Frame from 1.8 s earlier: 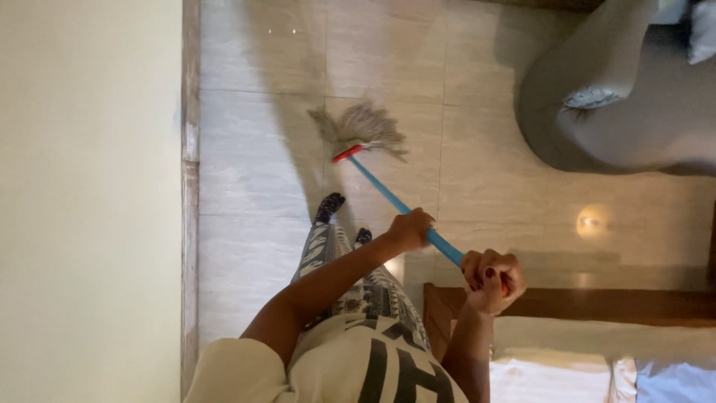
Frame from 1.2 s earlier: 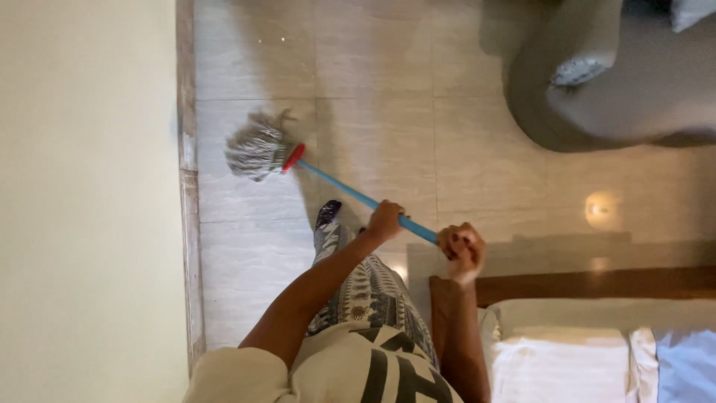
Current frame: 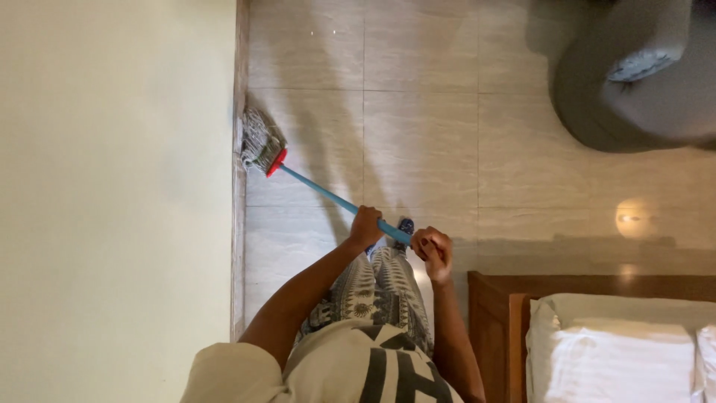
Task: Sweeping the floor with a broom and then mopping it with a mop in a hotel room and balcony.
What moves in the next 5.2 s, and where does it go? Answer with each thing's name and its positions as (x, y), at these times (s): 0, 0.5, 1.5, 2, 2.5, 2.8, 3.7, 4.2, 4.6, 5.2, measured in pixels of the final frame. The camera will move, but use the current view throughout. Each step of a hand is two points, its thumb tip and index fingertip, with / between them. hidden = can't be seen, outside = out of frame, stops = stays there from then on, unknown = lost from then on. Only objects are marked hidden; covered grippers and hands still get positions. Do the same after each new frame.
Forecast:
string mop with blue handle: (322, 190) (457, 217) (473, 240) (483, 225) (359, 215) (457, 228) (366, 266) (522, 309) (477, 340) (328, 350)
left hand: (385, 223)/(380, 222) (472, 272)/(466, 266) (510, 282)/(504, 281) (508, 275)/(504, 271) (414, 237)/(405, 227) (512, 280)/(508, 274) (420, 282)/(414, 279) (565, 351)/(551, 341) (516, 374)/(504, 371) (396, 355)/(394, 348)
right hand: (426, 239)/(420, 244) (478, 302)/(472, 304) (595, 353)/(582, 355) (594, 333)/(585, 336) (449, 265)/(444, 265) (574, 316)/(568, 315) (484, 315)/(476, 304) outside outside outside

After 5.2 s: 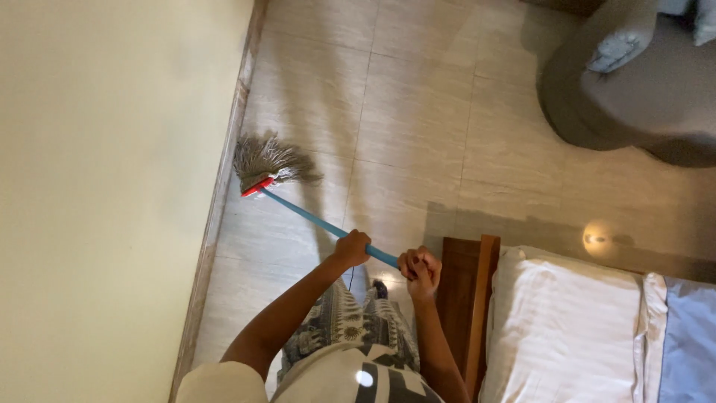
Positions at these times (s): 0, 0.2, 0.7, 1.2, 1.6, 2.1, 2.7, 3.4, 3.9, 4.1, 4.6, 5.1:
string mop with blue handle: (308, 215) (317, 238) (485, 329) (430, 306) (334, 274) (310, 281) (398, 371) (394, 394) outside (320, 389) outside outside
left hand: (369, 254)/(368, 247) (377, 273)/(376, 270) (524, 370)/(507, 366) (483, 346)/(478, 343) (386, 304)/(382, 304) (376, 308)/(374, 306) (439, 396)/(433, 395) outside outside (393, 401)/(389, 394) outside outside
right hand: (420, 259)/(417, 271) (432, 288)/(424, 288) outside (559, 402)/outside (425, 360)/(417, 362) (411, 371)/(410, 369) outside outside outside outside outside outside

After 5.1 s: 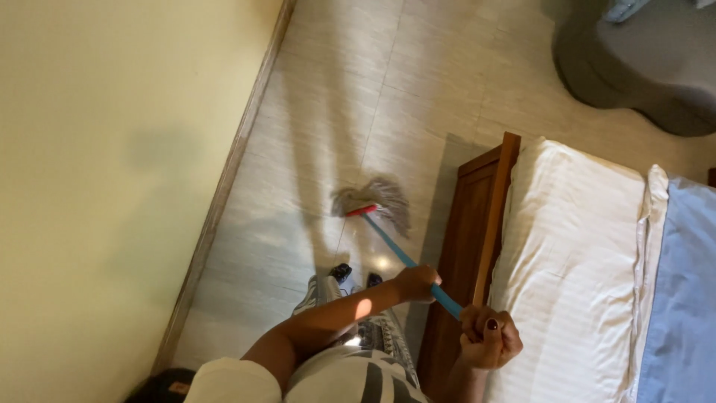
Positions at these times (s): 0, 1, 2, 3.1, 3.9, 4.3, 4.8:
string mop with blue handle: (395, 247) (487, 352) (398, 331) (378, 347) (353, 387) outside outside
left hand: (429, 286)/(422, 286) (518, 378)/(511, 377) (463, 381)/(446, 376) (434, 394)/(428, 389) (401, 400)/(398, 394) outside outside
right hand: (491, 318)/(484, 335) outside outside outside outside outside outside

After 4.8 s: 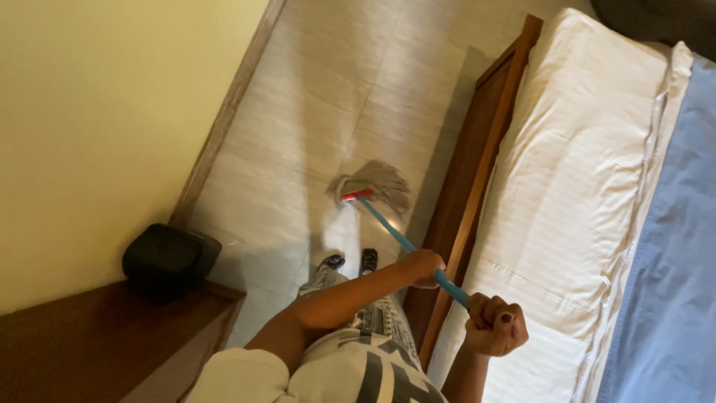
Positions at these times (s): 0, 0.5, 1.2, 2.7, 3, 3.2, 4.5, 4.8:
string mop with blue handle: (394, 232) (302, 211) (400, 187) (415, 224) (358, 224) (293, 200) (308, 292) (392, 325)
left hand: (439, 281)/(435, 281) (365, 263)/(357, 261) (404, 257)/(403, 243) (443, 291)/(430, 280) (405, 289)/(406, 278) (356, 251)/(347, 246) (372, 319)/(366, 312) (458, 358)/(445, 354)
right hand: (512, 317)/(498, 330) (399, 282)/(394, 285) (397, 280)/(391, 283) (461, 318)/(455, 332) (449, 324)/(445, 334) (381, 280)/(377, 280) (417, 357)/(414, 363) outside

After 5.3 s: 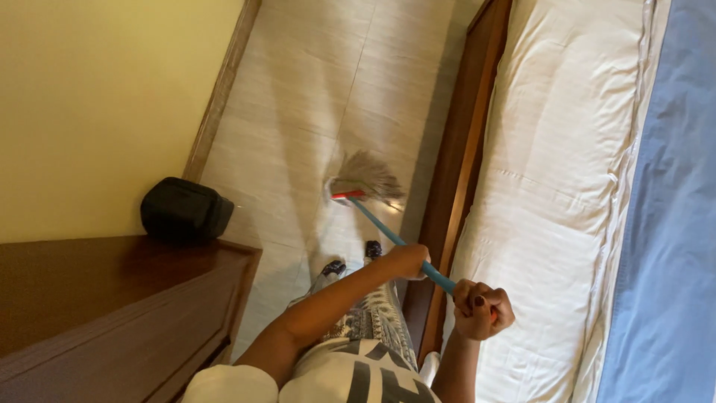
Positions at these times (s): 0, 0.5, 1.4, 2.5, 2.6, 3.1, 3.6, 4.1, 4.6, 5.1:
string mop with blue handle: (387, 232) (319, 225) (343, 252) (299, 202) (317, 209) (408, 246) (292, 225) (422, 285) (368, 315) (402, 350)
left hand: (424, 273)/(420, 273) (367, 280)/(369, 272) (389, 294)/(384, 290) (351, 227)/(344, 230) (370, 235)/(362, 239) (427, 301)/(420, 296) (346, 271)/(344, 266) (451, 335)/(448, 332) (425, 350)/(416, 346) (459, 385)/(455, 382)
right hand: (480, 291)/(477, 308) (412, 306)/(411, 316) (442, 343)/(432, 346) (372, 248)/(374, 263) (399, 252)/(398, 268) (452, 324)/(440, 343) (394, 287)/(385, 293) (498, 389)/outside outside outside

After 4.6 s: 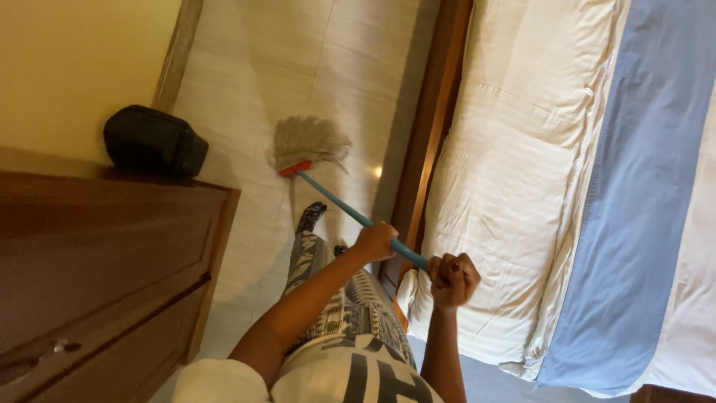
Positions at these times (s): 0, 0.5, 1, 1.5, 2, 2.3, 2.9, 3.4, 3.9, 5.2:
string mop with blue handle: (339, 204) (372, 234) (343, 261) (339, 263) (346, 280) (309, 308) (396, 382) outside outside outside
left hand: (398, 247)/(390, 245) (431, 276)/(427, 274) (401, 298)/(395, 301) (379, 328)/(381, 323) (390, 338)/(388, 334) (376, 344)/(371, 341) (442, 400)/(434, 398) outside outside outside
right hand: (458, 264)/(454, 277) (494, 306)/(490, 323) (458, 348)/(451, 362) (418, 398)/outside outside outside outside outside outside outside

